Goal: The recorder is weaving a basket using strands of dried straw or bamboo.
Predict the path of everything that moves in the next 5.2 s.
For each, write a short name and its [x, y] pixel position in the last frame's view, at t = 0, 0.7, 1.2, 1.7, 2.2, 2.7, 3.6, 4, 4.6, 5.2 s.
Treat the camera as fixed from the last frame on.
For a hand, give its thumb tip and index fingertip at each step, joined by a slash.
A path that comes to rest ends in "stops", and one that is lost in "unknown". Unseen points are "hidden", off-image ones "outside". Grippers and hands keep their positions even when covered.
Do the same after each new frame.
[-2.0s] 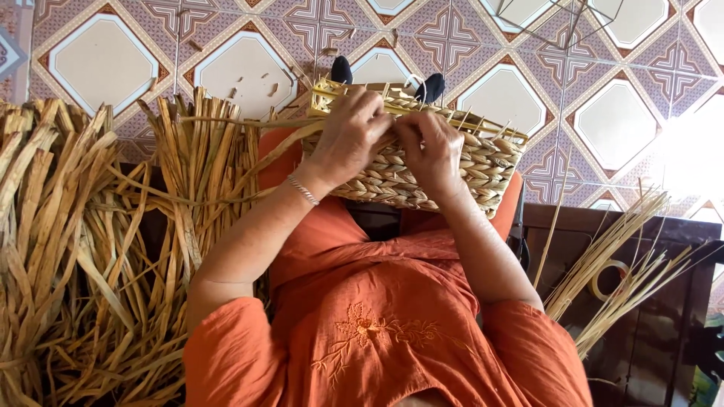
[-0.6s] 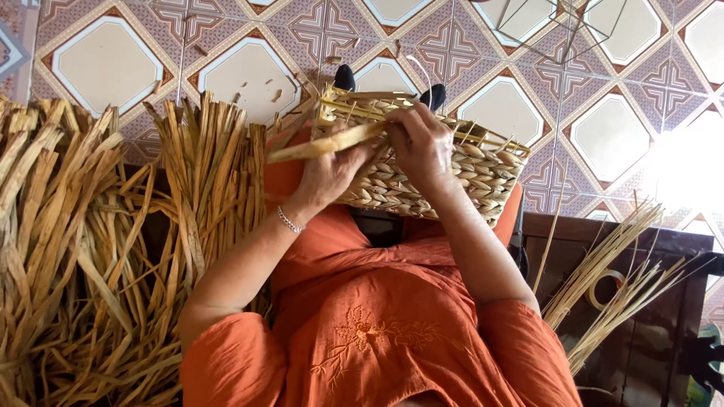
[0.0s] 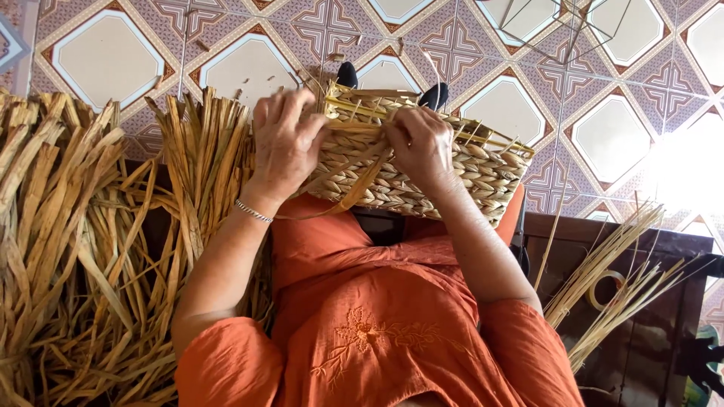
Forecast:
dried straw weaving strand: [353, 192] [240, 120] [332, 100] [362, 95] [335, 129] [346, 169] [311, 108] [312, 95] [325, 135] [315, 128]
left hand: [329, 126]/[323, 117] [330, 119]/[334, 107] [322, 127]/[334, 102] [368, 107]/[373, 103] [361, 147]/[365, 140] [321, 123]/[317, 128] [329, 116]/[325, 109] [363, 119]/[357, 115] [310, 127]/[304, 115] [279, 144]/[303, 131]
right hand: [386, 120]/[392, 126] [372, 137]/[369, 125] [387, 125]/[392, 121] [393, 126]/[393, 122] [377, 118]/[378, 123] [377, 118]/[383, 127] [369, 127]/[369, 126] [375, 123]/[379, 117] [365, 123]/[364, 125] [365, 112]/[375, 106]

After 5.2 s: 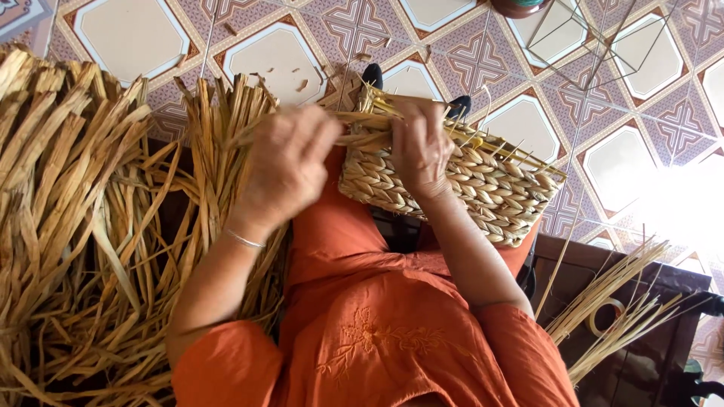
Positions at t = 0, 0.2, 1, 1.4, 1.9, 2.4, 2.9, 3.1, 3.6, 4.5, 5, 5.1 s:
dried straw weaving strand: [345, 124] [326, 125] [345, 124] [363, 133] [352, 133] [334, 148] [355, 105] [328, 100] [304, 108] [339, 128] [332, 99] [336, 94]
left hand: [307, 137]/[336, 127] [355, 154]/[349, 120] [335, 87]/[359, 84] [365, 133]/[377, 123] [351, 114]/[348, 107] [371, 116]/[378, 120] [352, 97]/[351, 90] [285, 70]/[298, 80] [239, 86]/[244, 88] [346, 108]/[341, 110] [324, 86]/[323, 92] [337, 78]/[335, 89]
right hand: [395, 114]/[406, 109] [390, 121]/[382, 113] [380, 148]/[386, 146] [384, 160]/[389, 158] [385, 164]/[385, 156] [372, 158]/[386, 154] [393, 132]/[402, 121] [392, 138]/[399, 105] [409, 119]/[409, 95] [368, 100]/[370, 92] [369, 97]/[363, 90] [364, 103]/[366, 93]

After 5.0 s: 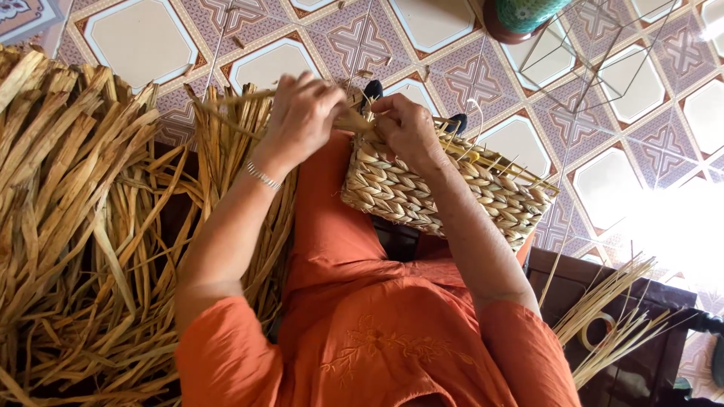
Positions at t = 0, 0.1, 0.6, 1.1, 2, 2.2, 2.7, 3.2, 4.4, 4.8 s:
woven straw basket: [446, 187] [447, 186] [420, 144] [421, 183] [442, 201] [439, 198] [452, 199] [440, 195] [442, 203] [446, 204]
dried straw weaving strand: [345, 116] [349, 112] [401, 107] [444, 149] [457, 162] [467, 163] [478, 199] [462, 191] [383, 200] [376, 211]
left hand: [338, 103]/[337, 109] [350, 96]/[348, 106] [329, 123]/[320, 103] [369, 218]/[362, 192] [456, 214]/[467, 202] [490, 196]/[502, 178] [476, 199]/[490, 179] [463, 215]/[461, 185] [473, 215]/[501, 215] [476, 226]/[494, 219]
right hand: [381, 116]/[375, 109] [376, 121]/[378, 112] [466, 108]/[475, 107] [501, 185]/[508, 174] [516, 201]/[517, 199] [524, 202]/[527, 196] [506, 213]/[506, 206] [507, 186]/[535, 177] [482, 233]/[492, 236] [487, 237]/[492, 233]

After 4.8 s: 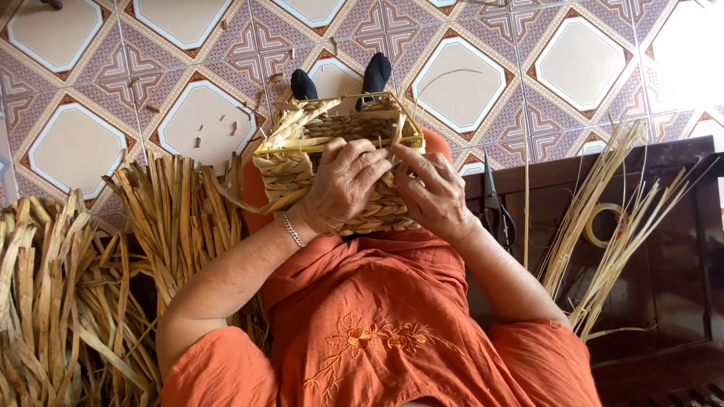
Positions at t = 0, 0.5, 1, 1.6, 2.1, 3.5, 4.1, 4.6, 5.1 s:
dried straw weaving strand: [271, 206] [326, 177] [327, 184] [326, 190] [319, 191] [374, 166] [376, 142] [372, 142] [281, 219]
left hand: [377, 173]/[388, 159] [375, 140]/[387, 135] [389, 139]/[392, 138] [338, 117]/[350, 117] [373, 138]/[380, 131] [387, 206]/[380, 200] [377, 182]/[360, 157] [341, 133]/[338, 132] [368, 133]/[373, 129]
right hand: [400, 177]/[399, 172] [384, 191]/[400, 179] [402, 172]/[413, 165] [416, 155]/[426, 117] [398, 160]/[398, 139] [400, 159]/[394, 154] [395, 149]/[406, 139] [410, 138]/[427, 138] [402, 169]/[419, 169]

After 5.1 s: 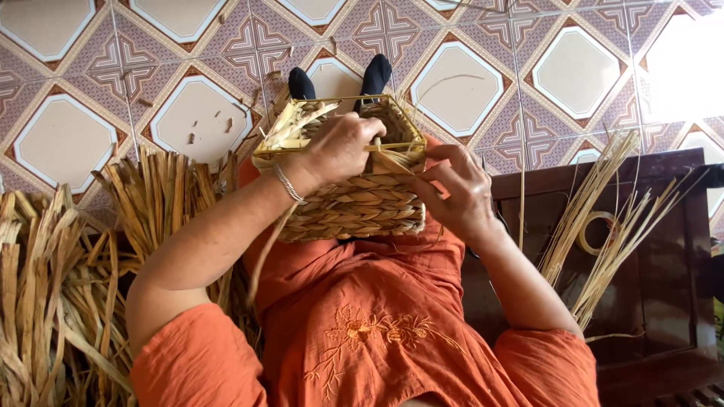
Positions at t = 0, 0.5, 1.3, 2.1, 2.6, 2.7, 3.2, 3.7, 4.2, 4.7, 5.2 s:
dried straw weaving strand: [283, 220] [296, 204] [398, 156] [398, 137] [397, 128] [400, 126] [397, 141] [405, 142] [421, 139] [471, 157] [383, 152]
left hand: [372, 138]/[377, 135] [396, 132]/[415, 118] [411, 116]/[401, 129] [399, 124]/[398, 117] [385, 143]/[383, 134] [386, 141]/[382, 136] [383, 142]/[389, 133] [402, 167]/[398, 131] [376, 167]/[379, 136] [408, 154]/[407, 138] [400, 140]/[409, 129]
right hand: [406, 175]/[423, 176] [409, 173]/[410, 152] [404, 173]/[403, 162] [405, 148]/[406, 154] [409, 157]/[405, 144] [407, 155]/[406, 140] [406, 160]/[419, 153] [408, 143]/[419, 144] [443, 133]/[465, 133] [526, 169]/[525, 178] [450, 168]/[460, 162]

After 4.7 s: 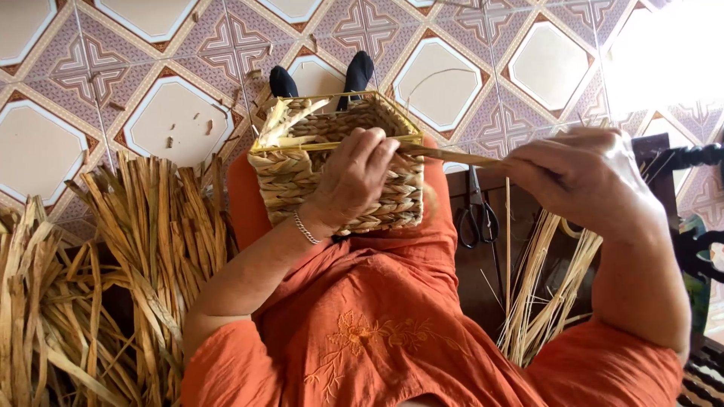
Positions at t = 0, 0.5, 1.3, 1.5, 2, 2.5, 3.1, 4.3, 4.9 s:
woven straw basket: [339, 164] [335, 167] [330, 165] [328, 166] [328, 166] [327, 171] [332, 170] [345, 179] [345, 169]
dried straw weaving strand: [458, 157] [370, 153] [440, 122] [414, 137] [400, 144] [412, 145] [417, 152] [408, 132] [426, 131]
left hand: [396, 155]/[394, 139] [387, 141]/[395, 130] [404, 152]/[402, 141] [408, 154]/[400, 141] [376, 159]/[369, 163] [385, 127]/[382, 120] [392, 142]/[389, 145] [397, 123]/[393, 119] [146, 149]/[150, 149]
right hand: [512, 167]/[511, 175] [437, 168]/[447, 161] [421, 133]/[418, 108] [433, 124]/[415, 131] [397, 148]/[417, 141] [433, 167]/[452, 151] [437, 173]/[442, 174] [419, 135]/[424, 133] [443, 125]/[441, 121]

